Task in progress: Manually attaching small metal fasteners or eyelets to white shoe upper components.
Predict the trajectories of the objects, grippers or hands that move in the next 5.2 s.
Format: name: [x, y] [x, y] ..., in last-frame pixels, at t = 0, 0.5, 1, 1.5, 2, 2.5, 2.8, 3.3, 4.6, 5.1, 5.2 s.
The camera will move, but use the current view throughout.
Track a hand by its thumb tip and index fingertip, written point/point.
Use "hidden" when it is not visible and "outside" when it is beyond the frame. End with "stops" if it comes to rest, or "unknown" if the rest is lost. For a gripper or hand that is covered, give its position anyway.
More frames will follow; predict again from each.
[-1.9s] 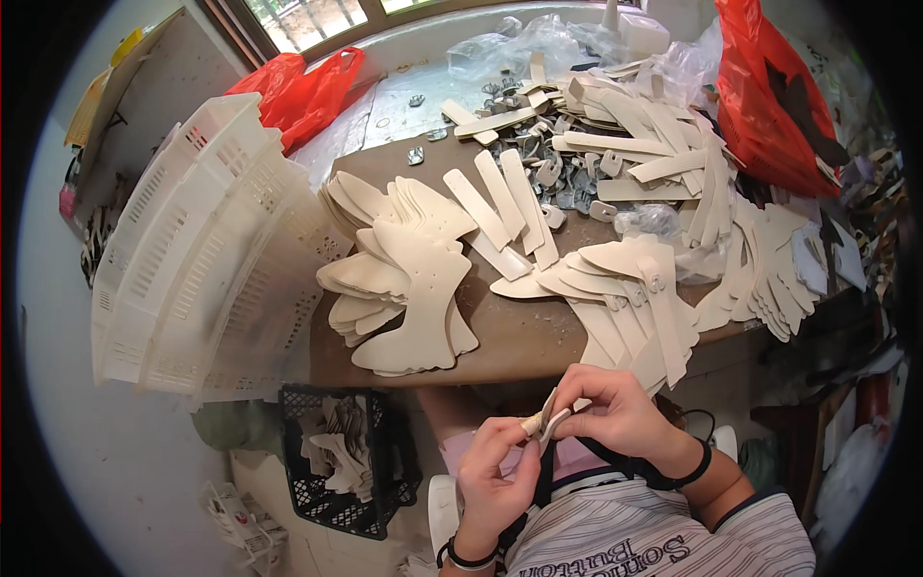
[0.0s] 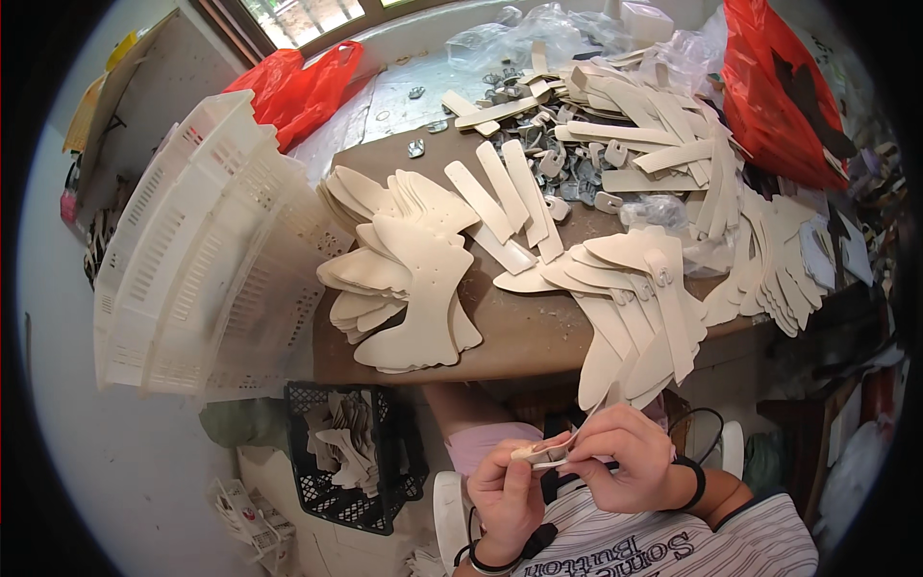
white leather strap: [580, 428] [566, 419] [576, 416] [565, 421] [553, 438] [552, 431] [545, 432] [561, 434] [535, 452] [430, 363] [446, 374]
white-covered metal buckle: [548, 462] [535, 462] [545, 459] [544, 467] [551, 456] [558, 425] [575, 437] [583, 417] [553, 426] [455, 330] [472, 339]
white shoe upper piece: [433, 277] [433, 277] [433, 277] [433, 277] [433, 277] [433, 277] [433, 277] [433, 277] [389, 305] [309, 428] [301, 408]
left hand: [525, 462]/[536, 453] [539, 468]/[522, 465] [555, 460]/[543, 454] [568, 469]/[548, 461] [569, 462]/[539, 448] [560, 444]/[530, 424] [561, 446]/[543, 433] [527, 408]/[512, 393] [402, 330]/[395, 314] [281, 421]/[293, 409] [305, 428]/[310, 416]
right hand: [564, 460]/[578, 452] [563, 461]/[563, 446] [567, 453]/[569, 436] [567, 460]/[566, 449] [575, 450]/[563, 438] [571, 433]/[562, 405] [578, 440]/[572, 426] [585, 434]/[586, 417] [556, 435]/[550, 419] [461, 329]/[451, 324] [478, 346]/[471, 337]

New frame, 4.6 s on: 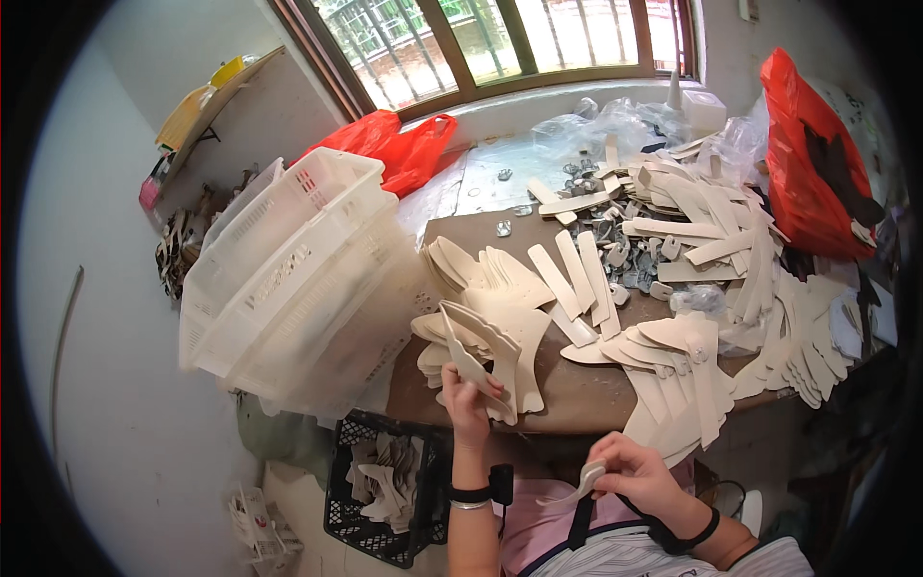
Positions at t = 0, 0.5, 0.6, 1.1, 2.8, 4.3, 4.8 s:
white leather strap: [573, 495] [494, 415] [505, 425] [589, 486] [607, 490] hidden hidden
white-covered metal buckle: [591, 475] [521, 389] [535, 398] [612, 477] [639, 464] hidden hidden
white shoe upper piece: [469, 361] [383, 449] [380, 431] [568, 454] [589, 489] [572, 509] [588, 507]
left hand: [476, 383]/[472, 369] [360, 438]/[374, 430] [381, 447]/[388, 438] [571, 483]/[571, 466] [607, 503]/[602, 480] [579, 545]/[576, 546] [586, 548]/[578, 542]
right hand: [593, 482]/[590, 468] [526, 388]/[518, 383] [539, 404]/[534, 396] [609, 483]/[610, 469] [617, 486]/[623, 464] [623, 538]/[604, 520] [625, 527]/[613, 520]

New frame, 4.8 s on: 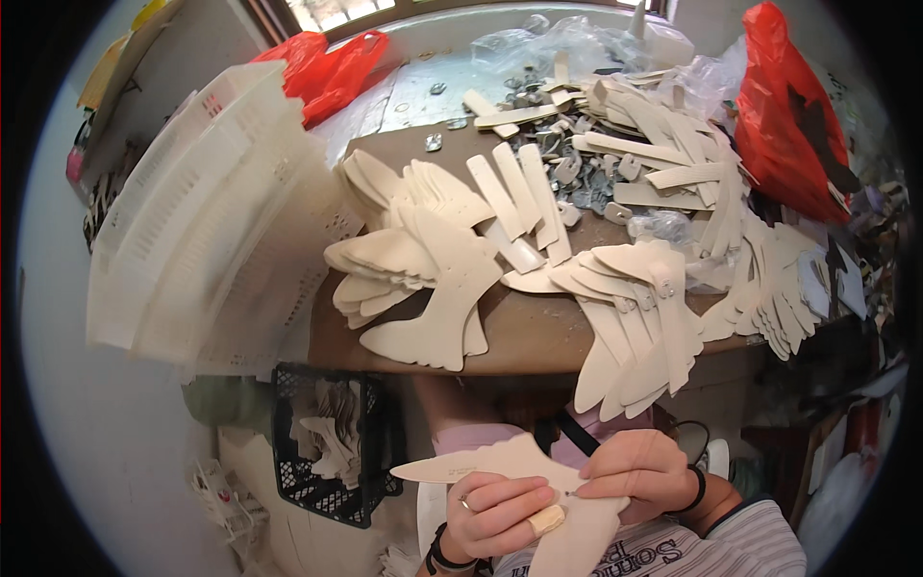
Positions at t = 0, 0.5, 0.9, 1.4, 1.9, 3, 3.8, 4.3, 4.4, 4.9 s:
white shoe upper piece: [555, 483] [582, 463] [654, 286] stops
white leather strap: [495, 196] [495, 196] [495, 196] [495, 196] [481, 185] [569, 420] [565, 418] [567, 443] [560, 421] [589, 427]
white-covered metal buckle: [568, 213] [568, 213] [568, 213] [572, 209] [646, 325] [589, 425] [577, 428] [571, 456] [554, 453] [556, 458]
left hand: [552, 517]/[543, 514] [588, 476]/[581, 453] [543, 397]/[531, 365] [484, 287]/[470, 269] [516, 229]/[489, 203] [557, 432]/[554, 414] [566, 447]/[556, 429] [565, 468]/[554, 450] [560, 472]/[547, 440] [536, 465]/[546, 454]
right hand: [595, 489]/[582, 485] [608, 466]/[612, 453] [672, 223]/[671, 193] [587, 216]/[589, 209] [640, 329]/[646, 315] [592, 427]/[589, 419] [580, 428]/[581, 418] [576, 454]/[576, 446] [575, 453]/[563, 451] [562, 463]/[584, 449]

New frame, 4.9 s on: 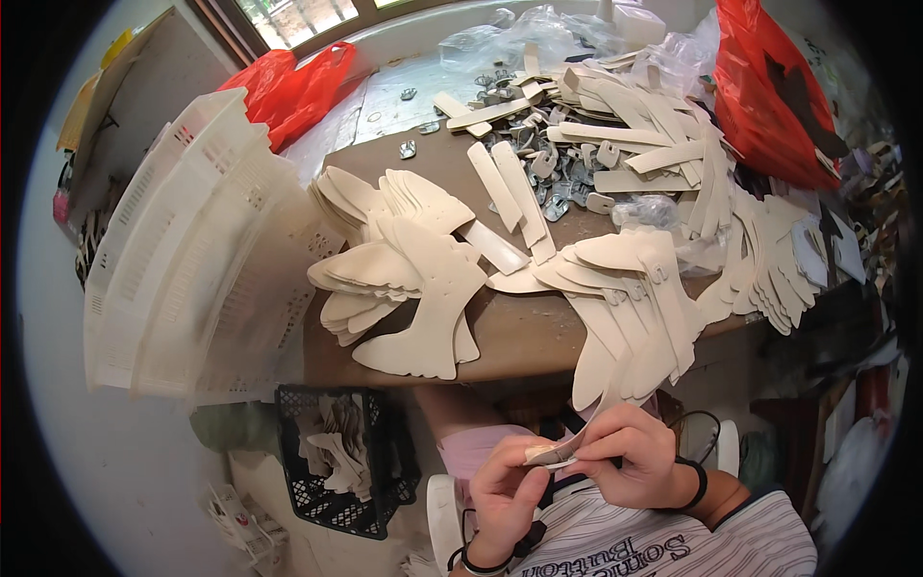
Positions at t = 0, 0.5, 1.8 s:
white leather strap: [587, 428] [562, 458] [547, 444]
white-covered metal buckle: [557, 462] [551, 470] [576, 456]
left hand: [538, 469]/[548, 457] [567, 478]/[549, 460] [565, 460]/[550, 447]

